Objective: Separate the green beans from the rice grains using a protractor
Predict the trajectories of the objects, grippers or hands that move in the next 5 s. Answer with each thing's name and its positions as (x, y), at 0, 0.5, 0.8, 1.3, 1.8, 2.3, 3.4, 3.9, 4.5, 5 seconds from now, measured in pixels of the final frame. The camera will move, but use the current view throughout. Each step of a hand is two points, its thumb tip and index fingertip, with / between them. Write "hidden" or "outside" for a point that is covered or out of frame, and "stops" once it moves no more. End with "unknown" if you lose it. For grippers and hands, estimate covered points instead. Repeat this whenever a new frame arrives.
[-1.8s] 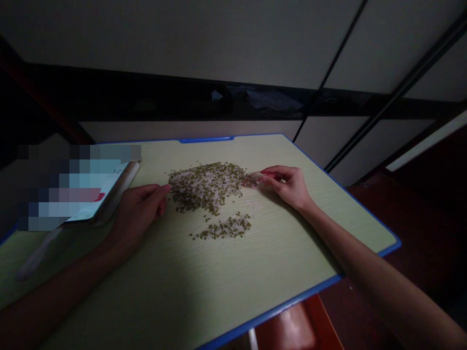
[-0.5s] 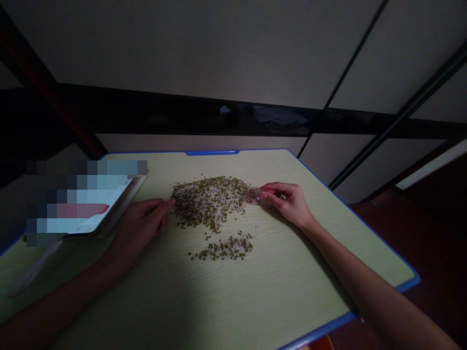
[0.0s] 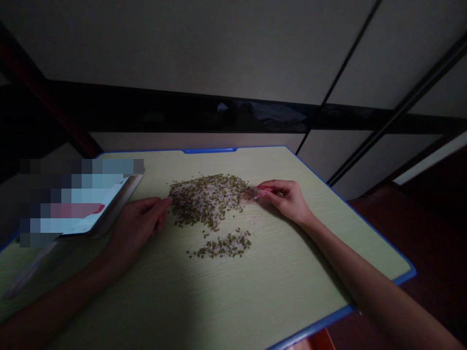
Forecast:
clear pink plastic protractor: (253, 193) (253, 196) (257, 197) (260, 199) (260, 201) (260, 199) (252, 196) stops
right hand: (258, 193)/(255, 192) (258, 197)/(254, 194) (261, 196)/(257, 194) (264, 196)/(261, 195) (264, 199)/(262, 198) (265, 197)/(262, 195) (257, 195)/(253, 192) stops

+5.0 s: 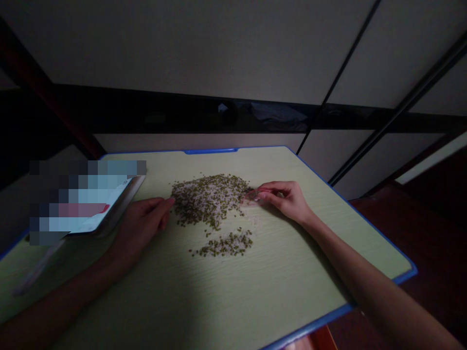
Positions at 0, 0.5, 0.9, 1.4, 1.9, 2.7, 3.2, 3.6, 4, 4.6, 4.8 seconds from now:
clear pink plastic protractor: (254, 196) (252, 196) (253, 197) (252, 201) (251, 205) (250, 213) (257, 217) (262, 220) (263, 218) (261, 221) (260, 222)
right hand: (259, 195)/(253, 193) (257, 195)/(252, 193) (256, 196)/(251, 195) (258, 201)/(252, 201) (260, 203)/(253, 204) (264, 210)/(250, 218) (270, 212)/(260, 221) (274, 215)/(266, 225) (275, 212)/(267, 221) (273, 217)/(265, 224) (271, 216)/(265, 224)

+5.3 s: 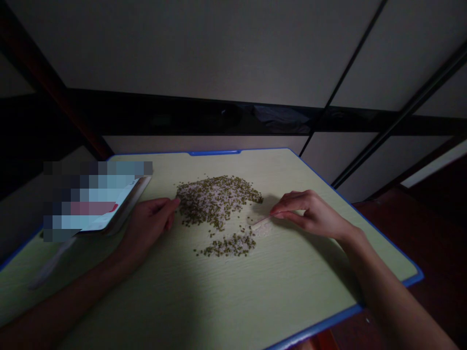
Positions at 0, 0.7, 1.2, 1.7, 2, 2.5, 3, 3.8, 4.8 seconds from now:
clear pink plastic protractor: (263, 221) (259, 219) (254, 211) (251, 212) (249, 218) (243, 213) (248, 219) (257, 221) (266, 220)
right hand: (276, 215)/(265, 221) (273, 214)/(260, 217) (266, 209)/(251, 212) (265, 211)/(252, 212) (261, 216)/(248, 218) (256, 213)/(243, 215) (262, 215)/(248, 220) (271, 215)/(258, 222) (278, 213)/(268, 224)

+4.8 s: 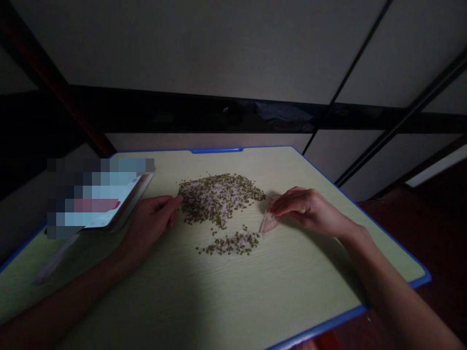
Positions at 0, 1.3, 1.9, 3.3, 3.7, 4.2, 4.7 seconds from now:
clear pink plastic protractor: (269, 219) (271, 223) (266, 219) (259, 223) (264, 221) (272, 221) (268, 218)
right hand: (282, 211)/(271, 223) (279, 217)/(270, 230) (281, 212)/(267, 221) (272, 218)/(260, 225) (280, 214)/(267, 224) (286, 211)/(273, 226) (282, 210)/(270, 220)

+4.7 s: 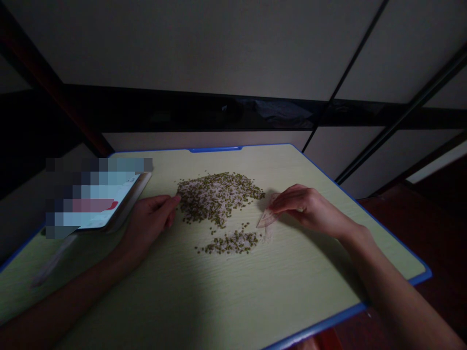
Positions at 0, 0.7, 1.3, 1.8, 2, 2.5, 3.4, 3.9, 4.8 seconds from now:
right hand: (281, 208)/(268, 219) (282, 214)/(272, 228) (282, 211)/(265, 219) (281, 209)/(263, 215) (283, 210)/(266, 220) (281, 212)/(264, 222) (280, 214)/(268, 225) (277, 215)/(261, 223) (286, 214)/(269, 227)

